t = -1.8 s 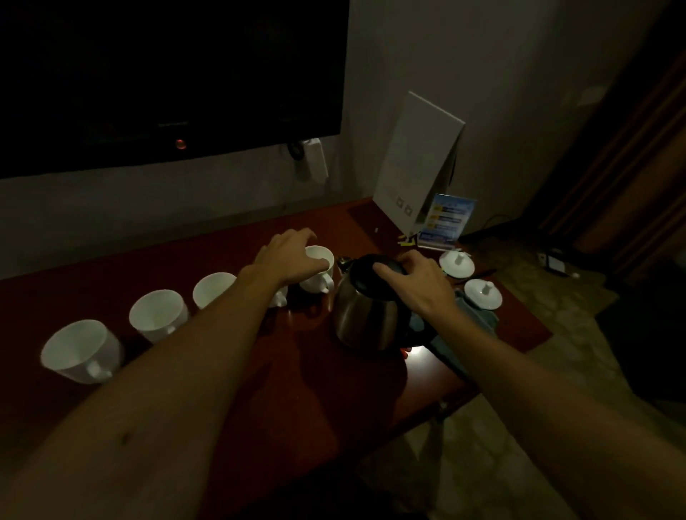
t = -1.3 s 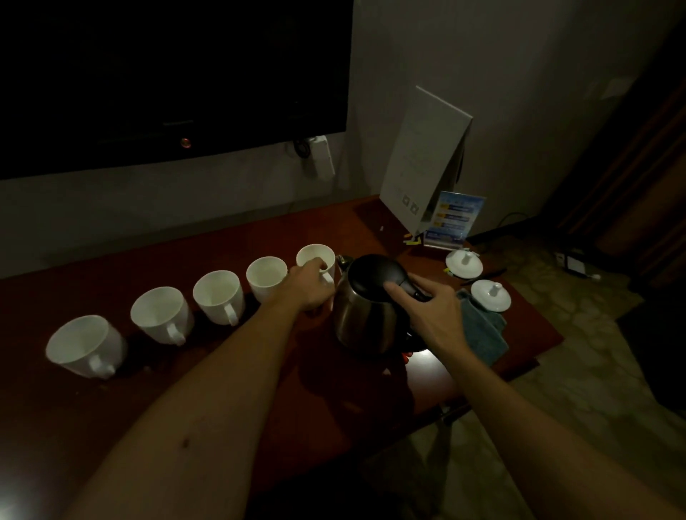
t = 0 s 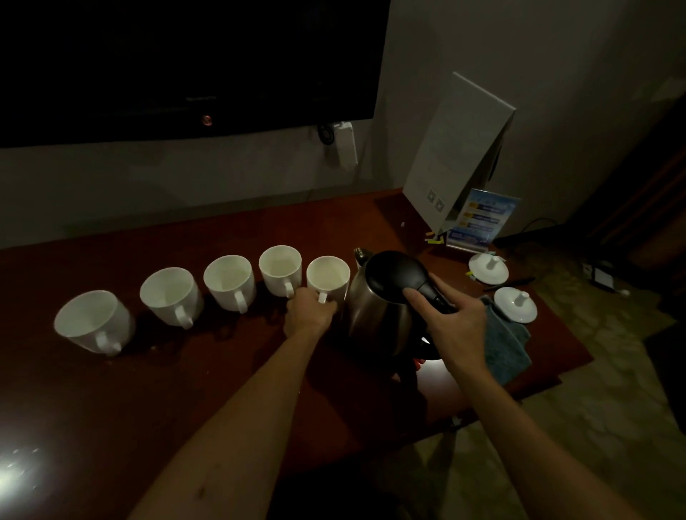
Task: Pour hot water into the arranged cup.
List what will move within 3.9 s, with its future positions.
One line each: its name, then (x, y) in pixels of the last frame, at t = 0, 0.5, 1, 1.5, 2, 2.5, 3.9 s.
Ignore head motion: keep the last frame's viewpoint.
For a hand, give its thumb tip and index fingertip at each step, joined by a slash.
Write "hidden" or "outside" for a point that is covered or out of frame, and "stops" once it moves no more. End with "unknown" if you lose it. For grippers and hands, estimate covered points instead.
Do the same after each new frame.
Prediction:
white ceramic mug: (328, 279) (320, 291) stops
left hand: (332, 304)/(325, 303) (325, 315)/(303, 308) (325, 313)/(297, 296) (328, 329)/(305, 296) (322, 336)/(306, 305) (328, 308)/(308, 281) (326, 313)/(298, 281)
right hand: (409, 295)/(425, 270) (411, 295)/(428, 269) (403, 284)/(413, 263) (398, 275)/(405, 259) (387, 272)/(399, 254) stops

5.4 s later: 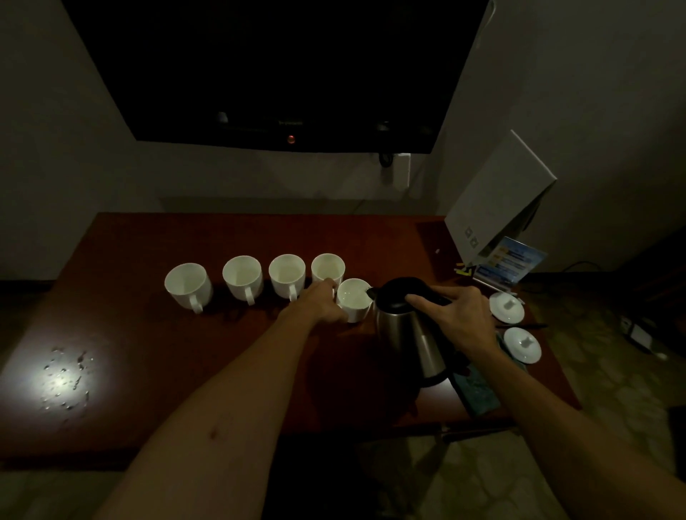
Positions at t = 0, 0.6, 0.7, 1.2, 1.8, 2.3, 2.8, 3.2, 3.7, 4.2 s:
left hand: (344, 324)/(334, 287) (345, 324)/(337, 287) (346, 324)/(337, 287) (343, 322)/(334, 284) (343, 325)/(335, 289) (344, 326)/(335, 291) (342, 334)/(332, 298) (342, 329)/(332, 293) (355, 325)/(334, 296) (358, 313)/(342, 309)
right hand: (412, 297)/(425, 285) (412, 299)/(426, 287) (412, 299)/(426, 287) (412, 297)/(426, 285) (410, 296)/(426, 284) (410, 293)/(426, 281) (406, 294)/(422, 283) (407, 295)/(422, 283) (419, 303)/(431, 294) (434, 329)/(449, 312)

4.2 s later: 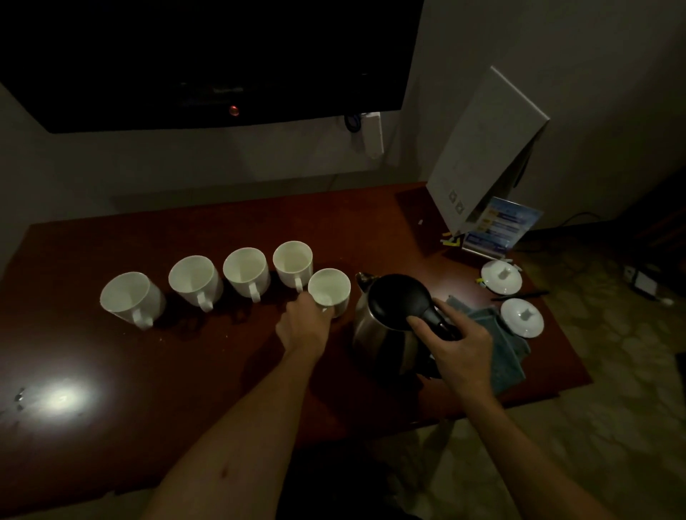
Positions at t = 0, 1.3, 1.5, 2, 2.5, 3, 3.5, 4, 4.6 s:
steel kettle with black lid and handle: (392, 323) (397, 310) (395, 313) (392, 316) (378, 345) (363, 362) (355, 355) stops
white ceramic mug: (329, 292) (337, 259) stops
white ceramic mug: (294, 264) (294, 264) (294, 264) (294, 267) (299, 311) (300, 321) stops
left hand: (329, 307)/(311, 304) (339, 269)/(323, 279) (313, 290)/(293, 291) (301, 291)/(297, 292) (298, 345)/(289, 344) (311, 346)/(281, 314) (301, 346)/(283, 316) (304, 347)/(283, 317) (293, 348)/(276, 317)
right hand: (412, 322)/(430, 298) (418, 312)/(440, 287) (414, 313)/(438, 289) (409, 323)/(430, 297) (405, 344)/(423, 316) (376, 350)/(393, 312) (350, 331)/(368, 307) (348, 326)/(362, 308) (344, 325)/(367, 321)

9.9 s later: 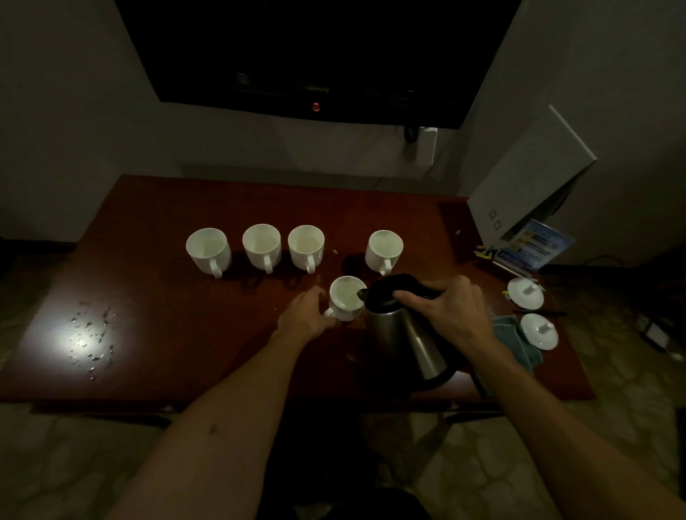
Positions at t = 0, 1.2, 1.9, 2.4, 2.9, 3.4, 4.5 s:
steel kettle with black lid and handle: (409, 328) (414, 311) (416, 307) (416, 297) (414, 296) (411, 300) (406, 319)
white ceramic mug: (346, 298) (349, 293) (350, 258) (352, 248) stops
white ceramic mug: (305, 248) (305, 248) (305, 248) (305, 248) (305, 248) (306, 247) (336, 302)
left hand: (337, 322)/(325, 297) (358, 304)/(331, 290) (366, 265)/(332, 260) (371, 252)/(333, 248) (373, 253)/(332, 247) (324, 263)/(297, 258) (348, 313)/(321, 294)
right hand: (400, 295)/(412, 283) (429, 300)/(441, 286) (431, 314)/(448, 292) (430, 303)/(447, 284) (427, 303)/(448, 283) (427, 304)/(445, 284) (427, 318)/(440, 299)

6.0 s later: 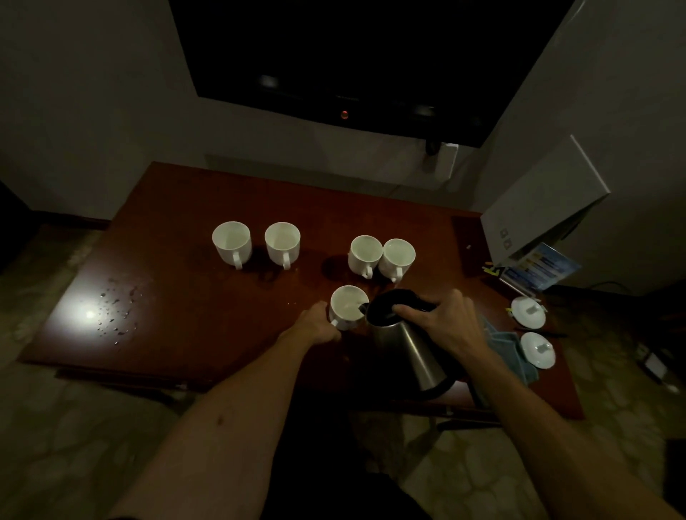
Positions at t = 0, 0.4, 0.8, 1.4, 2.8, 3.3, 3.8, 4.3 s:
left hand: (338, 339)/(326, 308) (340, 331)/(321, 290) (340, 330)/(327, 293) (343, 325)/(327, 287) (341, 322)/(326, 283) stops
right hand: (398, 309)/(411, 305) (395, 303)/(407, 300) (397, 299)/(411, 305) (396, 298)/(407, 295) stops

